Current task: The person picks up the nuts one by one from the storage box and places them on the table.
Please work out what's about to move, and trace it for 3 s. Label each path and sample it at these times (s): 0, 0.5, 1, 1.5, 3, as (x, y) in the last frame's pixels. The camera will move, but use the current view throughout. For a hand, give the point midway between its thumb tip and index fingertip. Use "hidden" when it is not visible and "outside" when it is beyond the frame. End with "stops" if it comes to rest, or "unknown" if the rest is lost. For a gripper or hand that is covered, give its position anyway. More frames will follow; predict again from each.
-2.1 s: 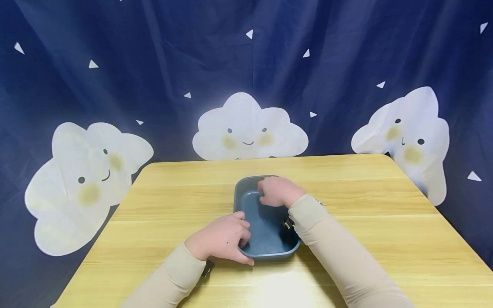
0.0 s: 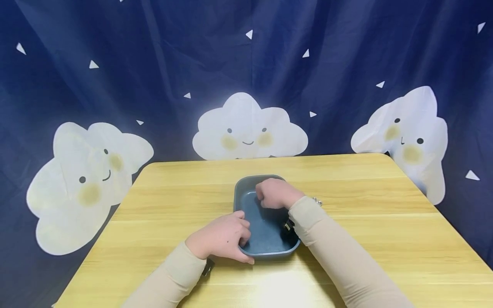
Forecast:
small metal nut: hidden (264, 192) (283, 189) (305, 189) hidden
right hand: (262, 201) (265, 194) (284, 189) (307, 189) unknown

